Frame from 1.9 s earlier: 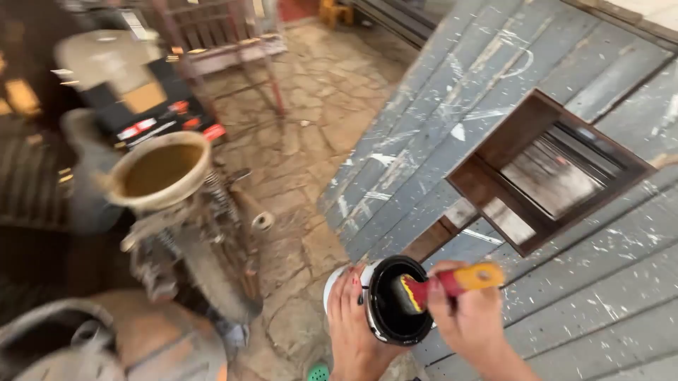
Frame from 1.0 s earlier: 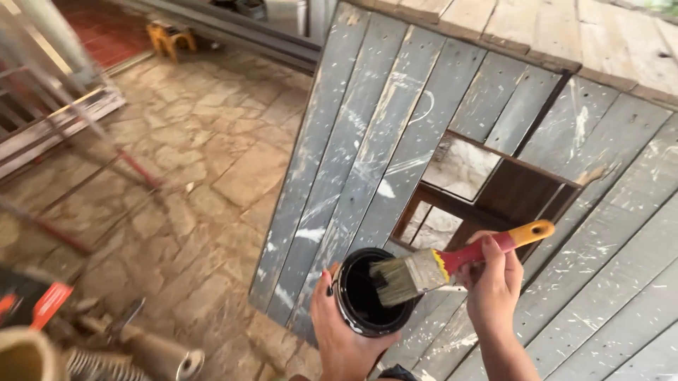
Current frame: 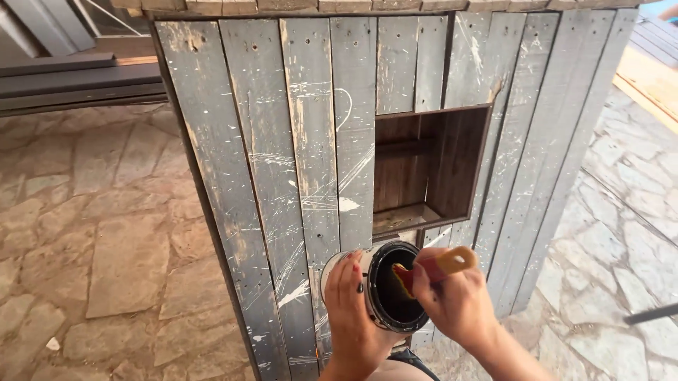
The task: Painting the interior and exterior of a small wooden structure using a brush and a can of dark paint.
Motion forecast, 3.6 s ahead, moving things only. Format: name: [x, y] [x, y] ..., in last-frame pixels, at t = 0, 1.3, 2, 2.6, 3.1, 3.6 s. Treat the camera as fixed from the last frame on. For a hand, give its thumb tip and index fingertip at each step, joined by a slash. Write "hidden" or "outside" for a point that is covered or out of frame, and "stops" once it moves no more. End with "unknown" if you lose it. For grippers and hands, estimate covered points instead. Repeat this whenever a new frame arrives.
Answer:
can of black paint: [386, 286] [353, 289] [344, 288] [352, 293] [378, 261] [411, 221]
paintbrush with red and yellow handle: [426, 271] [400, 274] [415, 253] [422, 251] [447, 231] [477, 185]
left hand: [422, 315]/[358, 268] [387, 314]/[319, 271] [379, 323]/[297, 268] [387, 321]/[300, 277] [405, 283]/[329, 247] [440, 239]/[371, 213]
right hand: [419, 269]/[419, 265] [393, 271]/[393, 267] [440, 228]/[425, 238] [443, 234]/[438, 236] [478, 213]/[459, 220] [505, 180]/[489, 180]

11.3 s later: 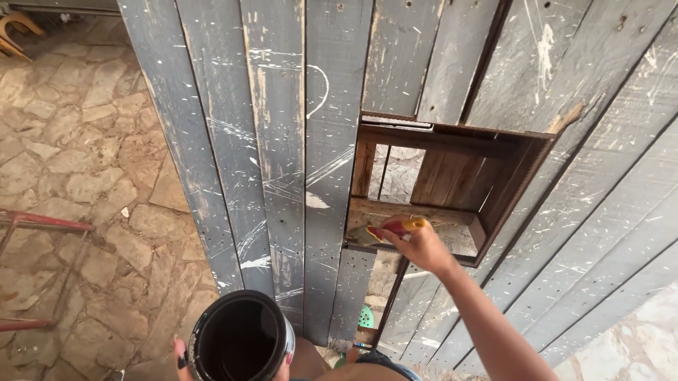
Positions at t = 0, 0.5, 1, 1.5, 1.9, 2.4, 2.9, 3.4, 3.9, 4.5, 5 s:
can of black paint: hidden hidden [192, 315] [167, 285] [178, 288] [195, 290] [202, 286] [203, 285] [207, 284] [204, 279] [229, 280]
paintbrush with red and yellow handle: [386, 230] [374, 232] [366, 218] [373, 228] [370, 273] [361, 270] [364, 269] [365, 267] [391, 255] [417, 256] [343, 321]
right hand: [379, 235]/[377, 229] [373, 239]/[371, 233] [362, 229]/[371, 230] [367, 226]/[368, 222] [372, 282]/[374, 275] [358, 276]/[360, 268] [365, 278]/[363, 272] [363, 268]/[363, 267] [392, 256]/[389, 255] [420, 255]/[418, 256] [371, 317]/[351, 318]

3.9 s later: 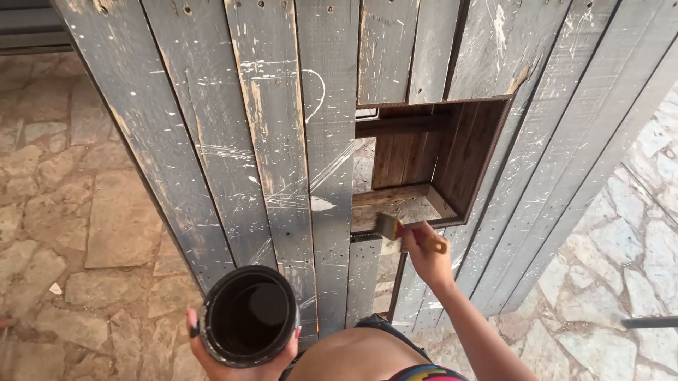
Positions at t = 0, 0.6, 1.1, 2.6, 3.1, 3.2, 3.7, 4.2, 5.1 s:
can of black paint: [249, 315] [250, 309] [293, 296] [295, 289] [310, 268] [304, 272] [284, 286] [266, 290] [248, 292]
paintbrush with red and yellow handle: [407, 232] [424, 226] [449, 282] [389, 251] [454, 234] [442, 246] [410, 257] [403, 260] [449, 244]
left hand: [240, 325]/[191, 312] [285, 333]/[196, 304] [329, 316]/[270, 274] [333, 320]/[242, 281] [342, 296]/[258, 253] [335, 298]/[255, 258] [316, 313]/[233, 268] [299, 319]/[227, 274] [281, 322]/[205, 270]
right hand: [408, 232]/[403, 233] [427, 225]/[425, 226] [478, 267]/[457, 276] [396, 231]/[395, 238] [470, 242]/[460, 234] [460, 253]/[448, 249] [417, 263]/[413, 257] [415, 263]/[410, 261] [462, 246]/[450, 241]

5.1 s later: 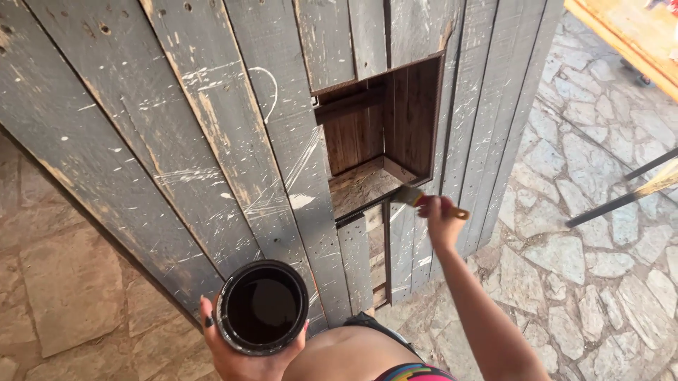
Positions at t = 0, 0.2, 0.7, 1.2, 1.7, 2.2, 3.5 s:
can of black paint: [262, 308] [258, 312] [291, 300] [322, 284] [330, 284] [338, 275] [352, 262]
paintbrush with red and yellow handle: [426, 202] [423, 209] [466, 191] [449, 199] [450, 196] [431, 201] [453, 186]
left hand: [304, 324]/[210, 303] [299, 320]/[194, 315] [330, 317]/[234, 304] [355, 291]/[273, 282] [363, 288]/[288, 289] [372, 285]/[291, 274] [385, 271]/[304, 256]
right hand: [437, 201]/[426, 200] [433, 208]/[424, 209] [475, 192]/[467, 189] [460, 197]/[450, 195] [459, 193]/[447, 195] [443, 195]/[431, 199] [453, 193]/[451, 198]

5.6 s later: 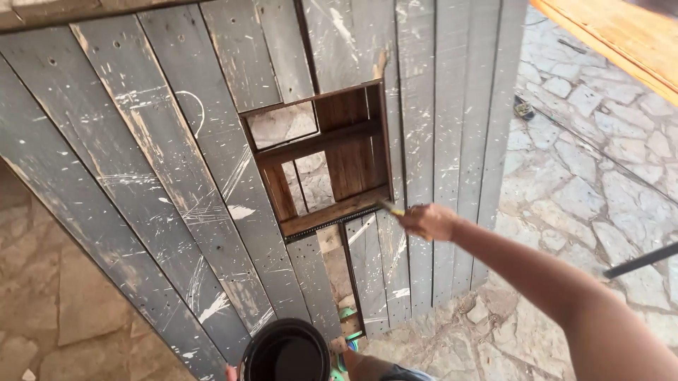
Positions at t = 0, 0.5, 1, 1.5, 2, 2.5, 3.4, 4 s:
can of black paint: hidden hidden [362, 315] [375, 301] [357, 285] [340, 247] [297, 257] [293, 255]
paintbrush with red and yellow handle: [405, 215] [407, 197] [404, 198] [397, 195] [444, 138] [471, 196] [366, 220] [378, 239]
right hand: [405, 230]/[401, 221] [400, 204]/[401, 204] [403, 206]/[400, 206] [399, 201]/[390, 200] [448, 134]/[442, 118] [474, 180]/[481, 184] [374, 201]/[379, 212] [392, 224]/[393, 233]

